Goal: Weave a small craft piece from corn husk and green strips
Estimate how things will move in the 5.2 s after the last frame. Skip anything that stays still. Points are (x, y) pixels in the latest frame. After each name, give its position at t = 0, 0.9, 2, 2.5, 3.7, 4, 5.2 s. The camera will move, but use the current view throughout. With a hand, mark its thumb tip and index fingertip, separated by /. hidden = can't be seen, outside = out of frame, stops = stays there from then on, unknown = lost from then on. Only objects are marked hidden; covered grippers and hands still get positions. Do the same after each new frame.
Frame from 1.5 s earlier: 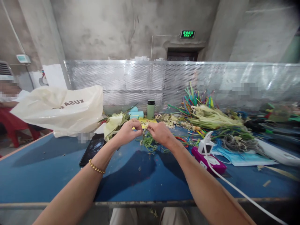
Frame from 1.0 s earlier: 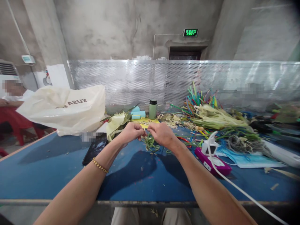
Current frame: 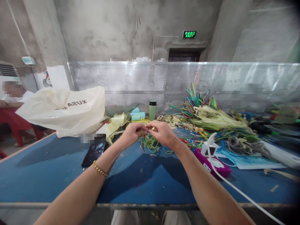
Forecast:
left hand: (147, 133)/(146, 134) (148, 132)/(145, 131) (143, 132)/(147, 129) (143, 129)/(148, 128) (140, 127)/(145, 123) (142, 129)/(148, 128) (142, 132)/(146, 130)
right hand: (149, 130)/(144, 131) (148, 130)/(148, 132) (149, 132)/(149, 134) (149, 129)/(145, 130) (149, 127)/(148, 129) (149, 127)/(151, 129) (147, 135)/(146, 137)

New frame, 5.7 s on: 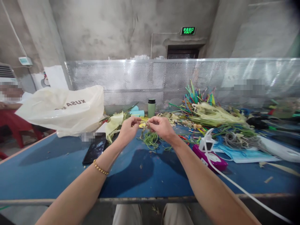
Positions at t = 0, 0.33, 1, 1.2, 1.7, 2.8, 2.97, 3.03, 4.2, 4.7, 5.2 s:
small woven corn husk craft piece: (142, 122) (144, 125) (138, 128) (138, 127) (139, 128) (140, 128) (143, 129) stops
scissors with red and yellow handles: (181, 138) (181, 138) (181, 138) (181, 138) (181, 138) (181, 138) (181, 138) (173, 138) (157, 142) stops
tangled bundle of green strips: (150, 139) (150, 139) (150, 139) (150, 139) (150, 139) (172, 112) (178, 124) stops
left hand: (140, 123)/(142, 121) (147, 127)/(147, 131) (139, 128)/(140, 130) (139, 127)/(139, 130) (141, 129)/(141, 133) (143, 125)/(142, 128) (146, 128)/(144, 131) (147, 128)/(145, 131) (148, 128)/(145, 132) (147, 128)/(145, 131) (146, 126)/(144, 130)
right hand: (145, 125)/(147, 126) (146, 123)/(146, 125) (170, 113)/(168, 115) (174, 125)/(171, 127) (174, 139)/(171, 138) (177, 117)/(178, 113) (175, 125)/(175, 124) (173, 130)/(172, 129) (160, 136)/(164, 140) (168, 145)/(172, 145) (173, 138)/(170, 140)

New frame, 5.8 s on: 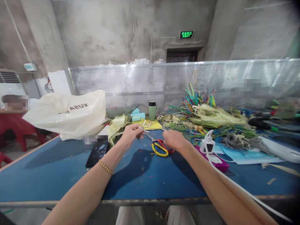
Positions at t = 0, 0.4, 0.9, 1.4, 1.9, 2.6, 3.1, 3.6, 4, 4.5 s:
small woven corn husk craft piece: (142, 130) (141, 129) (138, 128) (136, 127) (140, 128) (139, 127) (142, 129) stops
scissors with red and yellow handles: (157, 144) (155, 142) (158, 139) (160, 142) (159, 141) (158, 140) (159, 140) (158, 140) (158, 140) (165, 132)
left hand: (144, 129)/(143, 132) (142, 128)/(142, 128) (139, 128)/(138, 126) (138, 125)/(137, 125) (142, 128)/(141, 127) (141, 127)/(141, 127) (144, 130)/(143, 131) (144, 131)/(144, 130) (144, 132)/(143, 131) (144, 130)/(145, 127)
right hand: (165, 140)/(165, 140) (156, 146)/(157, 143) (153, 141)/(157, 138) (156, 144)/(158, 142) (154, 145)/(158, 138) (156, 145)/(159, 136) (157, 144)/(159, 134) (157, 144)/(157, 133) (156, 144)/(155, 133) (162, 135)/(162, 128)

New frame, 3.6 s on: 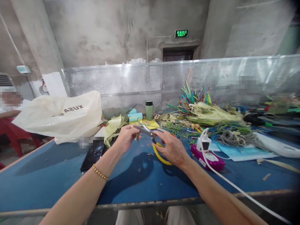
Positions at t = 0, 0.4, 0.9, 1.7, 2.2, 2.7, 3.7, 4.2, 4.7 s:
small woven corn husk craft piece: (138, 129) (138, 129) (138, 129) (138, 128) (139, 128) (139, 128) (139, 127) (135, 126) (128, 122)
scissors with red and yellow handles: (155, 140) (155, 140) (162, 131) (157, 142) (157, 142) (160, 135) (150, 126) (151, 127) (146, 133)
left hand: (140, 132)/(141, 130) (140, 132)/(139, 131) (140, 130)/(141, 127) (143, 128)/(141, 130) (143, 129)/(142, 130) (141, 129)/(141, 129) (140, 128)/(139, 126) (137, 125)/(135, 124) (131, 120)/(127, 120)
right hand: (154, 144)/(153, 132) (153, 144)/(152, 132) (158, 135)/(159, 127) (152, 144)/(150, 143) (152, 145)/(150, 144) (155, 139)/(154, 137) (143, 128)/(146, 121) (145, 128)/(148, 122) (137, 135)/(141, 135)

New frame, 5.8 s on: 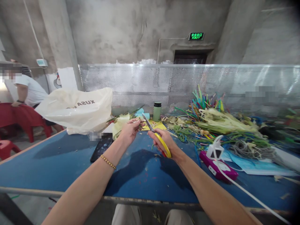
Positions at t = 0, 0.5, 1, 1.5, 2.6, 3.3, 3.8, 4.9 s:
small woven corn husk craft piece: (141, 122) (142, 121) (142, 119) (143, 127) (142, 129) (143, 128) (143, 128) (143, 126)
scissors with red and yellow handles: (155, 134) (162, 128) (161, 131) (161, 135) (160, 136) (159, 136) (160, 136) (162, 133)
left hand: (143, 121)/(140, 120) (145, 124)/(144, 120) (141, 121)/(142, 119) (142, 129)/(146, 126) (140, 131)/(145, 130) (140, 130)/(145, 130) (140, 130)/(145, 131) (141, 128)/(145, 126)
right hand: (147, 133)/(151, 136) (155, 127)/(157, 128) (154, 131)/(154, 133) (155, 137)/(155, 137) (153, 139)/(154, 138) (153, 136)/(153, 137) (152, 138)/(153, 138) (156, 135)/(160, 136)

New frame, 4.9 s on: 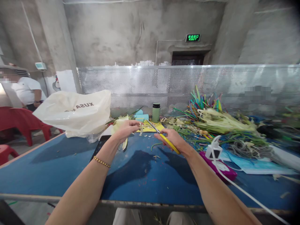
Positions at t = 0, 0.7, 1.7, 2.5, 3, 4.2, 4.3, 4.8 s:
small woven corn husk craft piece: (141, 128) (137, 123) (155, 137) (155, 138) (152, 135) (151, 131) stops
scissors with red and yellow handles: (161, 134) (160, 164) stops
left hand: (140, 130)/(143, 128) (139, 124)/(137, 121) (157, 141)/(154, 145) (158, 142)/(155, 144) (152, 136)/(151, 137) (154, 135)/(153, 135) stops
right hand: (155, 136)/(159, 137) (161, 163)/(155, 160) (157, 132)/(163, 136) (156, 131)/(162, 137) (155, 137)/(155, 140) stops

